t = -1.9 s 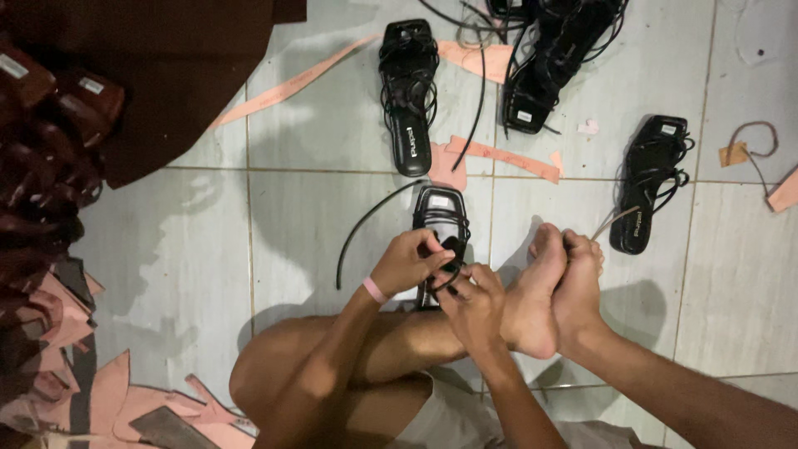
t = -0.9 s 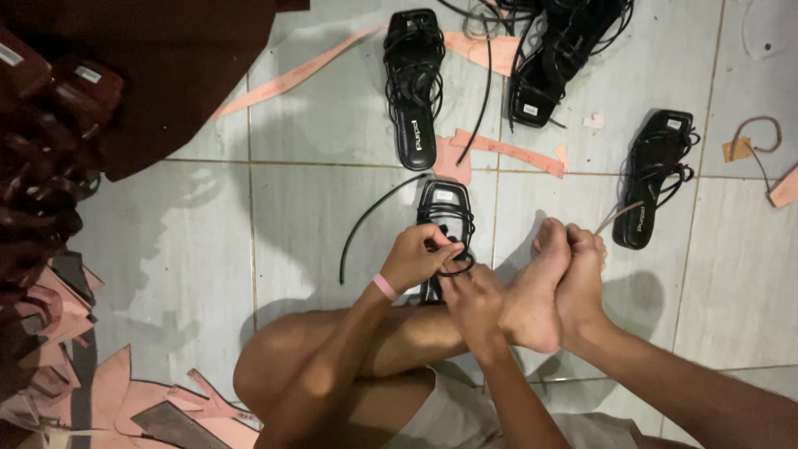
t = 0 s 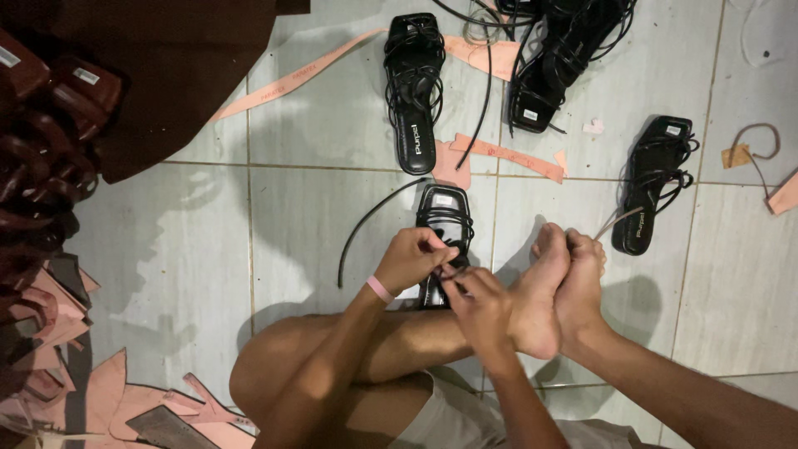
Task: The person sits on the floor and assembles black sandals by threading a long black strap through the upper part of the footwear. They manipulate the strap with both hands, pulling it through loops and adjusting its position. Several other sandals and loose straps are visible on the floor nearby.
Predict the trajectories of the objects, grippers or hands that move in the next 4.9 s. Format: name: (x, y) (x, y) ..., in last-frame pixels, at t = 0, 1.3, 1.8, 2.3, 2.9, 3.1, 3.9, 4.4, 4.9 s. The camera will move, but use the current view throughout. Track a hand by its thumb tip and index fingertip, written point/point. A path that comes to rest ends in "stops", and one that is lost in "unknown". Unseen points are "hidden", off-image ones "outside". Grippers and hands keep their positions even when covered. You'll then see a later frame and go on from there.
long black sandal strap: (454, 267) (481, 296) (479, 285) (473, 308) (487, 298) (483, 302) (488, 296) (484, 281) (478, 295)
left hand: (454, 250)/(446, 257) (449, 252)/(447, 257) (447, 251)/(444, 255) (450, 252)/(445, 255) (449, 268)/(457, 246) (450, 267)/(457, 251) (455, 278)/(460, 249) (451, 263)/(462, 251) (446, 270)/(458, 253)
right hand: (443, 281)/(452, 274) (510, 339)/(510, 328) (472, 276)/(460, 267) (484, 307)/(471, 300) (481, 292)/(467, 282) (477, 298)/(468, 289) (477, 296)/(473, 282) (469, 272)/(457, 275) (470, 292)/(453, 296)

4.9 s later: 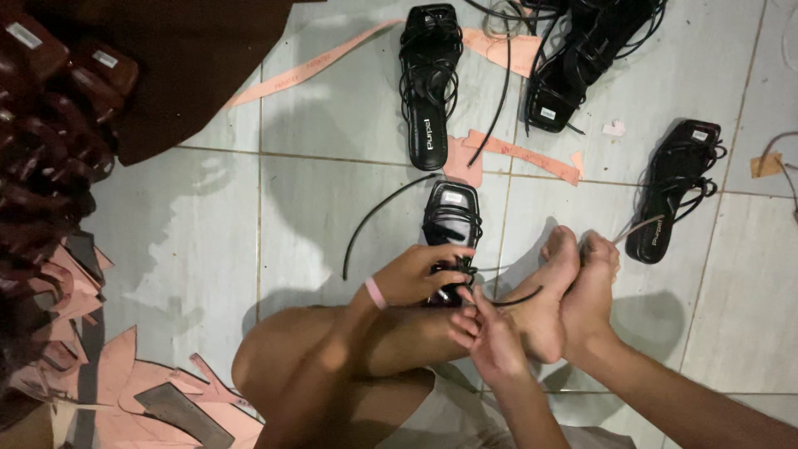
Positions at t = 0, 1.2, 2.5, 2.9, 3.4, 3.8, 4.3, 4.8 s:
long black sandal strap: (489, 301) (462, 273) (482, 289) (484, 278) (479, 290) (485, 295) (474, 292) (465, 293)
left hand: (458, 274)/(471, 257) (456, 270)/(462, 256) (465, 278)/(469, 260) (463, 270)/(466, 259) (465, 266)/(467, 255) (463, 266)/(466, 248) (456, 256)/(452, 253) (452, 246)/(441, 242)
right hand: (481, 297)/(463, 299) (473, 289)/(471, 279) (595, 237)/(573, 243) (593, 240)/(574, 247) (512, 277)/(498, 263) (502, 284)/(487, 271) (497, 285)/(481, 275) (489, 299)/(473, 296)

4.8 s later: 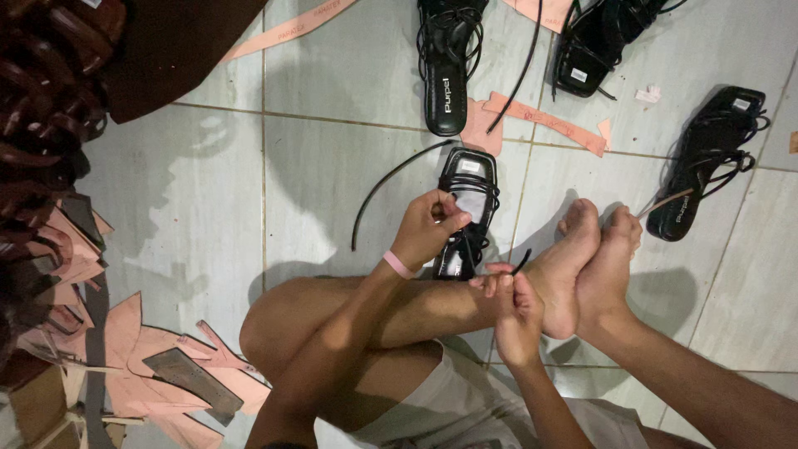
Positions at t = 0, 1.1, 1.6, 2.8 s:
long black sandal strap: (479, 268) (475, 244) (494, 258) (507, 273)
left hand: (468, 219)/(457, 214) (467, 221)/(440, 217) (467, 236)/(456, 198) (478, 257)/(495, 233)
right hand: (504, 276)/(487, 271) (464, 238)/(476, 230) (484, 255)/(510, 220) (524, 284)/(532, 270)

